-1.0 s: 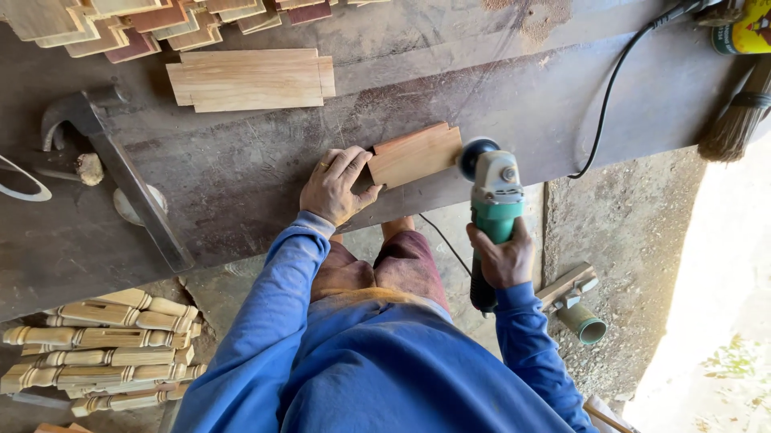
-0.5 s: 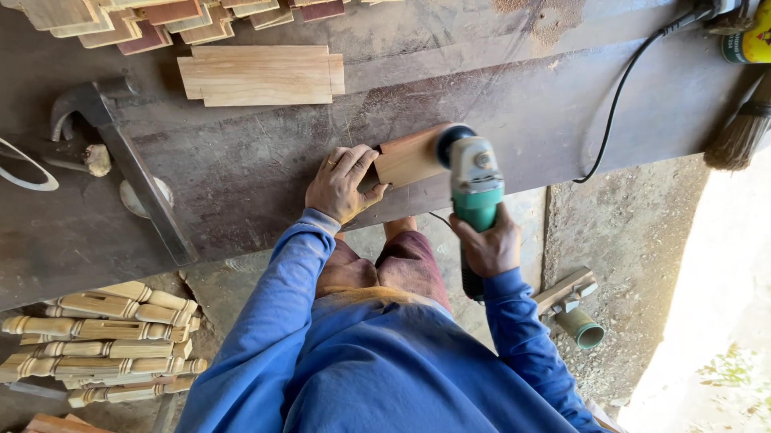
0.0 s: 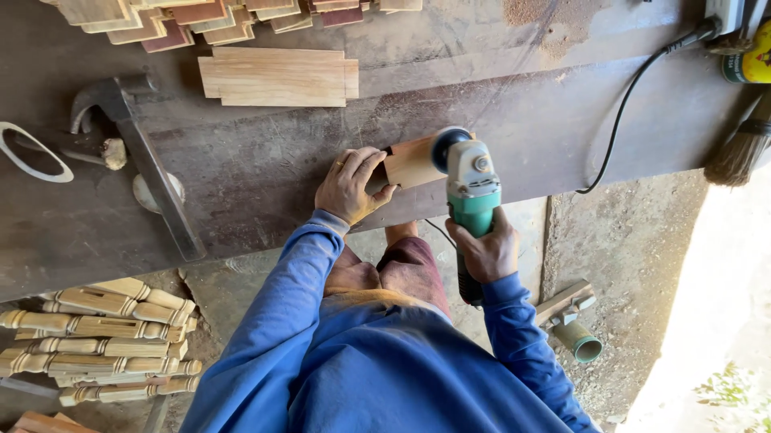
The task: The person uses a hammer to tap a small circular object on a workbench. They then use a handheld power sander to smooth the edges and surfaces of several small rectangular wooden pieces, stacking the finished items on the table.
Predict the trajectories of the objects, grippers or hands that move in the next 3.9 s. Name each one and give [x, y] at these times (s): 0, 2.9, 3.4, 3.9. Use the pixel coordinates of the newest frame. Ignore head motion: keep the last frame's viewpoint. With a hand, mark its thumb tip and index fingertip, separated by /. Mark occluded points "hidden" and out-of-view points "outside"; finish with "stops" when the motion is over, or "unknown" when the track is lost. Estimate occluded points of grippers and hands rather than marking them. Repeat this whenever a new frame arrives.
green and silver power sander: [472, 198] hidden hidden [517, 279]
pinkish tan notched wooden piece: [426, 160] outside stops
pale cream notched wooden piece: [278, 78] [278, 78] [261, 87] [249, 79]
left hand: [391, 184]/[383, 151] [429, 50]/outside [317, 123]/[291, 64] [247, 114]/[199, 44]

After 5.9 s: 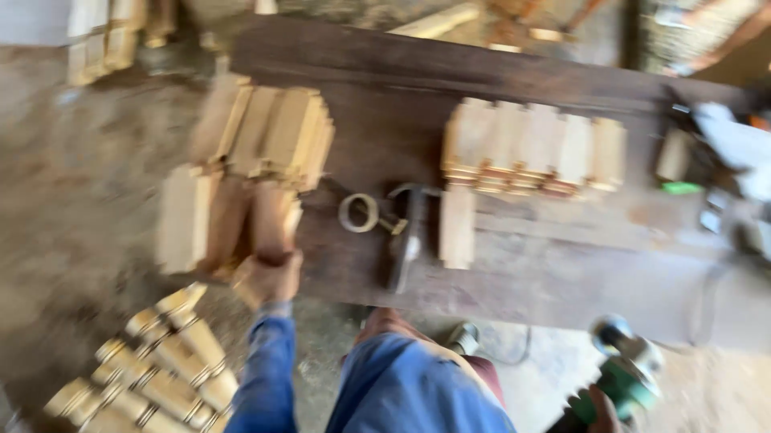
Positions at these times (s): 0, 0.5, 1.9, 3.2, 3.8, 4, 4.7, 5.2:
green and silver power sander: [624, 375] [661, 380] [613, 340] [610, 327] [637, 331] [609, 320] [654, 327] [606, 320]
reddish notched wooden piece: [272, 223] [565, 284] [587, 290] stops
left hand: [299, 254]/[262, 255] [532, 305]/[527, 267] [544, 317]/[548, 277] [547, 310]/[549, 278] stops
right hand: [589, 384]/[592, 381] [642, 387]/[643, 379] [601, 354]/[612, 346] [598, 341]/[607, 332] [624, 344]/[634, 342] [600, 333]/[611, 327] [634, 336]/[643, 336] [598, 336]/[608, 330]

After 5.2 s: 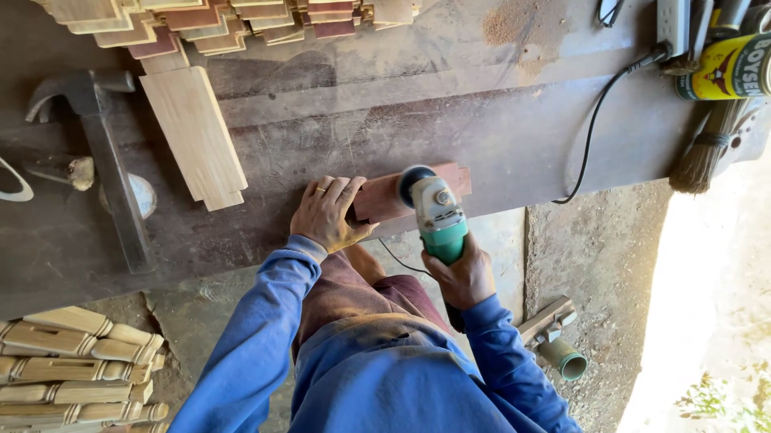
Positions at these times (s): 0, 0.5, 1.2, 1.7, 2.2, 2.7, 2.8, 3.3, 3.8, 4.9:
green and silver power sander: [441, 225] [536, 245] [483, 252] [421, 239] [476, 219] [434, 214] [430, 214] [474, 210] [427, 207] [519, 239]
reddish notched wooden piece: [408, 192] [399, 180] [401, 179] [400, 177] [399, 179] [399, 176] [399, 177] [398, 179] [401, 178] [313, 128]
left hand: [375, 224]/[362, 176] [392, 240]/[355, 204] [368, 221]/[349, 160] [352, 214]/[342, 182] [355, 212]/[346, 180] [354, 212]/[345, 181] [354, 212]/[344, 181] [354, 212]/[345, 180] [355, 212]/[345, 181] [337, 160]/[303, 139]
right hand: [427, 253]/[446, 235] [510, 261]/[525, 255] [462, 277]/[478, 261] [411, 269]/[432, 243] [453, 244]/[475, 232] [421, 242]/[442, 225] [419, 240]/[440, 222] [451, 232]/[471, 222] [411, 236]/[433, 218] [493, 254]/[505, 246]

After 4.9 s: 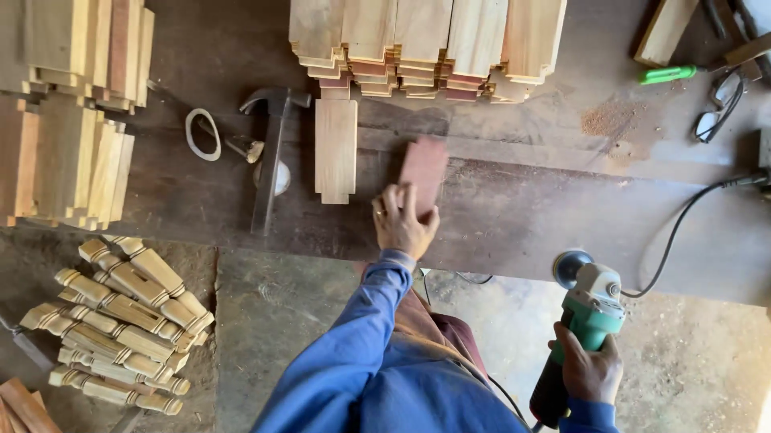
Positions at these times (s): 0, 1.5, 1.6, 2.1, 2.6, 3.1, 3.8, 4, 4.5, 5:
green and silver power sander: [590, 319] [582, 257] [583, 279] [540, 329] [505, 317] [526, 318] [524, 308] [504, 302] [549, 307] [546, 297]
reddish notched wooden piece: [420, 178] [375, 164] stops
yellowish tan notched wooden piece: [60, 159] [79, 180] [203, 197] [491, 257] stops
left hand: [433, 208]/[411, 185] [121, 204]/[63, 229] [229, 233]/[169, 235] [455, 277]/[452, 227] stops
right hand: [560, 327]/[574, 323] [550, 288]/[561, 273] [551, 300]/[567, 283] [517, 348]/[534, 339] [486, 340]/[508, 325] [504, 335]/[525, 326] [501, 327]/[524, 319] [487, 322]/[510, 310] [525, 325]/[545, 319] [520, 318]/[542, 310]

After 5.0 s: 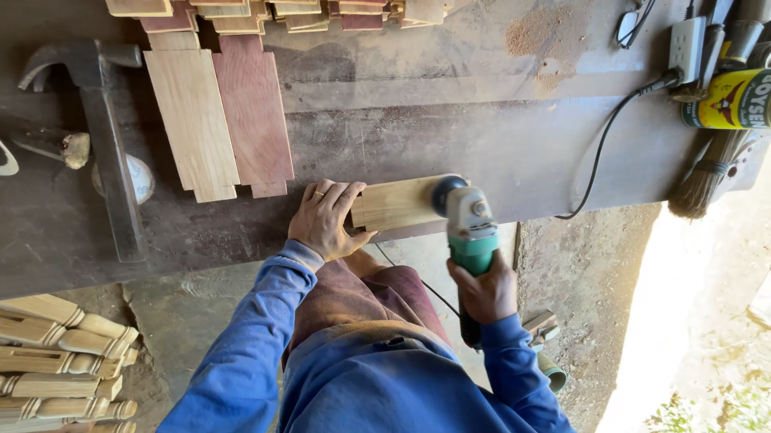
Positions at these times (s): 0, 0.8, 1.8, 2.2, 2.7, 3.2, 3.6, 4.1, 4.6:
green and silver power sander: [472, 236] [468, 226] [510, 258] [523, 278] [473, 267] [391, 233] [442, 224] [472, 240] [439, 246]
yellowish tan notched wooden piece: [407, 203] [406, 203] [407, 201] [385, 196] [394, 197] [389, 198] [388, 204] [386, 198] [387, 191]
left hand: [375, 233]/[362, 183] [375, 232]/[361, 182] [373, 233]/[358, 186] [394, 247]/[375, 198] [344, 230]/[321, 188] [343, 235]/[326, 199] [345, 237]/[328, 203] [346, 238]/[329, 189] [338, 230]/[324, 196]
right hand: [449, 264]/[470, 250] [447, 254]/[467, 240] [486, 278]/[505, 269] [497, 295]/[510, 294] [452, 293]/[472, 278] [378, 269]/[399, 246] [423, 254]/[444, 239] [451, 267]/[469, 255] [419, 276]/[443, 256]

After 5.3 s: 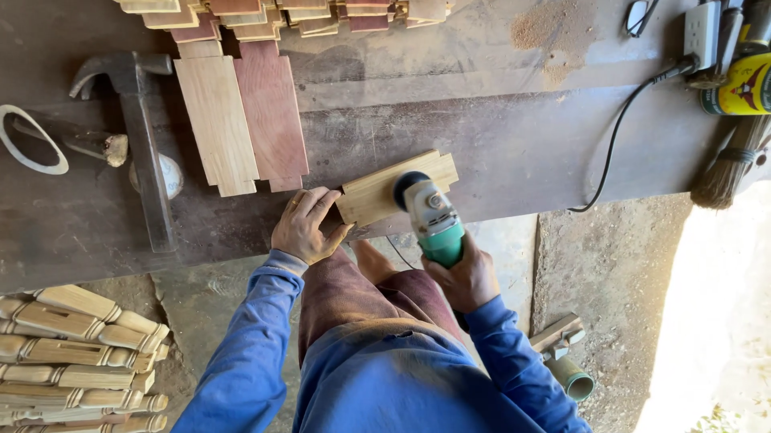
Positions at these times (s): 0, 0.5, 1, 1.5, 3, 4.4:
green and silver power sander: [436, 229] [478, 239] [400, 242] [410, 241] [400, 255] [393, 222]
right hand: [425, 257]/[446, 235] [457, 266]/[476, 251] [386, 271]/[408, 246] [396, 269]/[416, 248] [391, 288]/[412, 249] [382, 254]/[404, 229]

